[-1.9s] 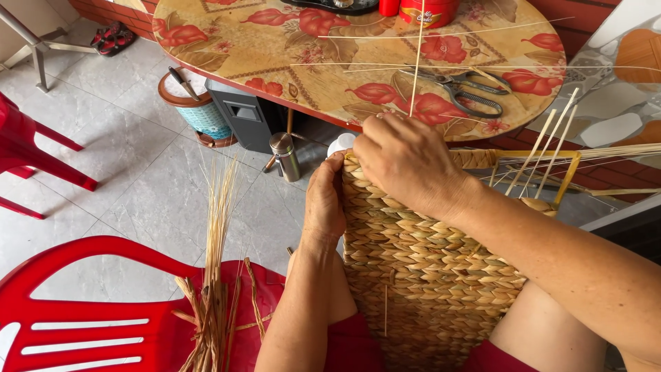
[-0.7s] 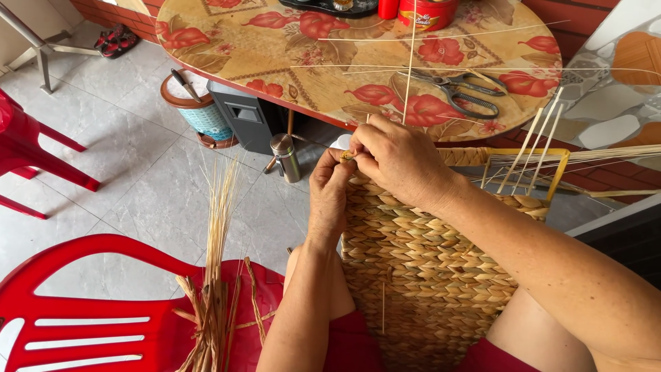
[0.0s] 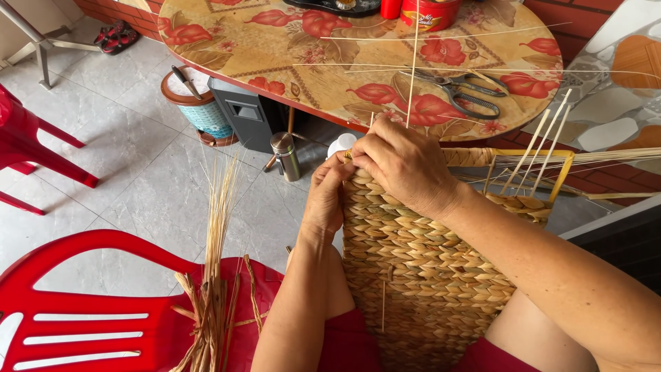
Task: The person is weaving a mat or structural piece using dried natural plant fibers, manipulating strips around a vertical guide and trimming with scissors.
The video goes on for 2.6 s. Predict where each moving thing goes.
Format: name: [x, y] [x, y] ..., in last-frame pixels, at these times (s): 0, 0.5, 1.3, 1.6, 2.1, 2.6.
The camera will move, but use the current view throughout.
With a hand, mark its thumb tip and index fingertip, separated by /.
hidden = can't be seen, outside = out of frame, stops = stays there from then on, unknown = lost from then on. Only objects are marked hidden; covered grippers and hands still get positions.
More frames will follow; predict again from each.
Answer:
woven fiber panel on yellow frame: [429, 260] [427, 264] [428, 257] [429, 251] [430, 241] [434, 232]
long thin pale stick: [414, 64] [414, 66] [393, 75] [409, 74] [420, 48] [380, 54]
left hand: [349, 165]/[358, 158] [343, 158]/[354, 154] [352, 151]/[357, 149] [325, 140]/[329, 130] [406, 136]/[400, 130] [402, 131]/[395, 126]
right hand: [352, 162]/[362, 153] [369, 173]/[359, 157] [397, 134]/[399, 132] [398, 126]/[399, 123] [395, 97]/[401, 106] [492, 82]/[485, 76]

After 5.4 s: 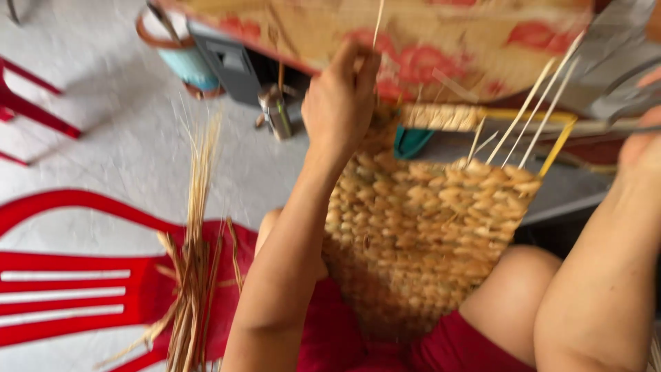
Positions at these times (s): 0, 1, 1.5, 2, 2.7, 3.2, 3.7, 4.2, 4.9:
woven fiber panel on yellow frame: [415, 225] [416, 215] [412, 217] [414, 211] [414, 211] [416, 223] stops
dark metal scissors: hidden [419, 110] [411, 107] [433, 89] [466, 32] [372, 166] [366, 173] [363, 165] [382, 169]
long thin pale stick: [380, 16] outside outside outside [449, 43] stops
left hand: [377, 54]/[367, 56] [375, 70]/[377, 72] [365, 63]/[365, 64] [342, 19]/[345, 22] [347, 49]/[349, 34] [353, 109]/[362, 113] [348, 113]/[347, 116] [347, 114]/[352, 119] [361, 107]/[375, 101]

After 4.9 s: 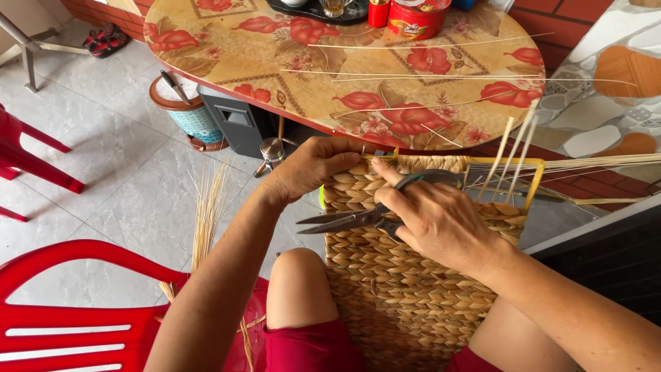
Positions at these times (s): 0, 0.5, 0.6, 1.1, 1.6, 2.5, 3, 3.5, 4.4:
dark metal scissors: [377, 214] [376, 212] [376, 212] [382, 223] [468, 198] [469, 206] [506, 188] [496, 106] [450, 103]
left hand: [357, 160]/[369, 153] [346, 144]/[365, 150] [340, 149]/[363, 151] [359, 161]/[360, 154] [395, 149]/[393, 148] [404, 165]/[399, 162] [424, 152]/[421, 138] [450, 161]/[440, 147] [448, 193]/[446, 182]
right hand: [401, 221]/[386, 198] [404, 213]/[386, 193] [403, 211]/[384, 189] [414, 227]/[396, 206] [457, 237]/[472, 195] [463, 242]/[455, 206] [497, 225]/[493, 187] [490, 133]/[500, 104] [486, 189]/[477, 189]

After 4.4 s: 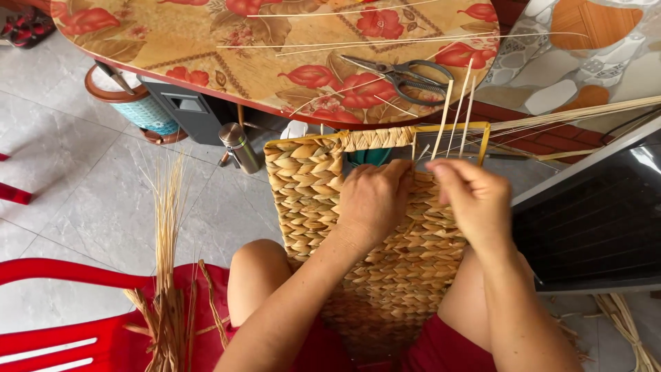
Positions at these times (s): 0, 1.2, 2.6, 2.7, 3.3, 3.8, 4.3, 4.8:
woven fiber panel on yellow frame: [377, 243] [386, 252] [376, 242] [378, 242] [382, 244] [384, 244] [385, 242] [398, 243]
dried flat fiber strip: hidden hidden [148, 320] [145, 321] [152, 316] [146, 333] [237, 187] [440, 181]
left hand: [406, 173]/[404, 161] [296, 174]/[260, 147] [167, 347]/[152, 347] [153, 350]/[138, 346] [145, 356]/[119, 356] [136, 360]/[121, 361] [205, 258]/[215, 254] [332, 238]/[337, 232]
right hand: [445, 164]/[436, 165] [426, 179]/[435, 148] [431, 178]/[433, 153] [432, 178]/[433, 154] [432, 178]/[435, 154] [434, 178]/[436, 153] [435, 177]/[437, 156] [467, 170]/[455, 164]

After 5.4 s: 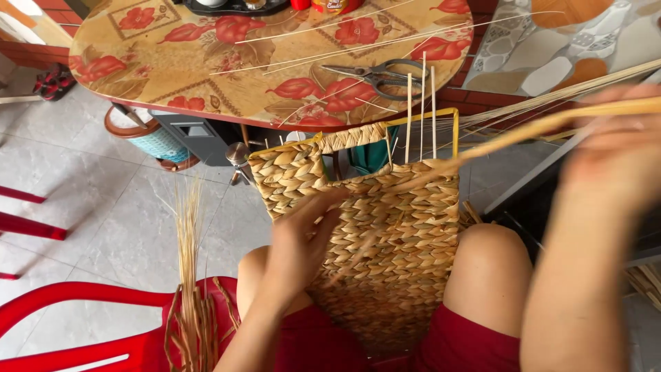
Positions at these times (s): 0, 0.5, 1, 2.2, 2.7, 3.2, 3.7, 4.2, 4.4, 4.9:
dried flat fiber strip: [506, 139] [516, 176] [505, 185] [424, 163] [416, 169] [435, 169] [422, 182] [414, 159] [413, 175] [424, 179]
left hand: [334, 214]/[339, 191] [388, 165]/[390, 162] [388, 167]/[384, 162] [330, 180]/[322, 180] [350, 218]/[346, 218] [409, 206]/[405, 191] [377, 179]/[386, 164] [387, 163]/[382, 156] [387, 157]/[386, 152] [391, 154]/[395, 153]
right hand: [629, 104]/[608, 94] [478, 173]/[490, 166] [441, 178]/[455, 179] [399, 167]/[407, 165] [395, 191]/[399, 166] [391, 194]/[397, 178] [404, 185]/[411, 166] [401, 159]/[395, 148] [420, 166]/[414, 165] [439, 164]/[449, 162]

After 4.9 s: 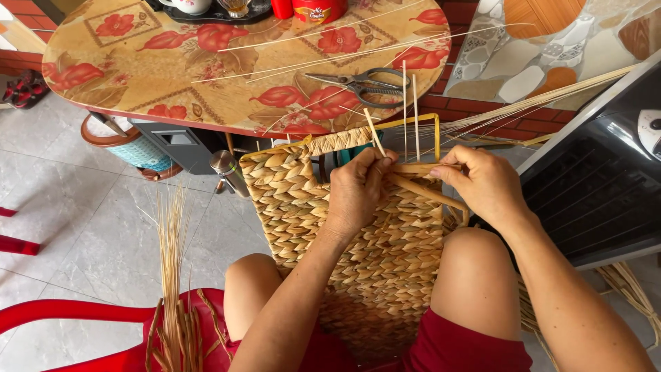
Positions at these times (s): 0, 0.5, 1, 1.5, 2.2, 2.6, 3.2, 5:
woven fiber panel on yellow frame: [356, 238] [351, 236] [355, 235] [349, 236] [341, 223] [348, 227] [343, 228] [353, 227]
dried flat fiber strip: [421, 186] [425, 188] [434, 139] [457, 155] [426, 165] [427, 152] [431, 157] [437, 174]
left hand: [390, 162]/[394, 161] [397, 166]/[397, 161] [396, 167]/[389, 159] [400, 159]/[394, 158] [394, 161]/[386, 137] [416, 162]/[403, 160] [418, 154]/[414, 151] outside
right hand: [436, 171]/[445, 170] [458, 207]/[458, 194] [425, 163]/[418, 143] [440, 162]/[424, 157] [446, 179]/[455, 167] [442, 153]/[434, 136] [428, 154]/[439, 139] [444, 157]/[451, 157]

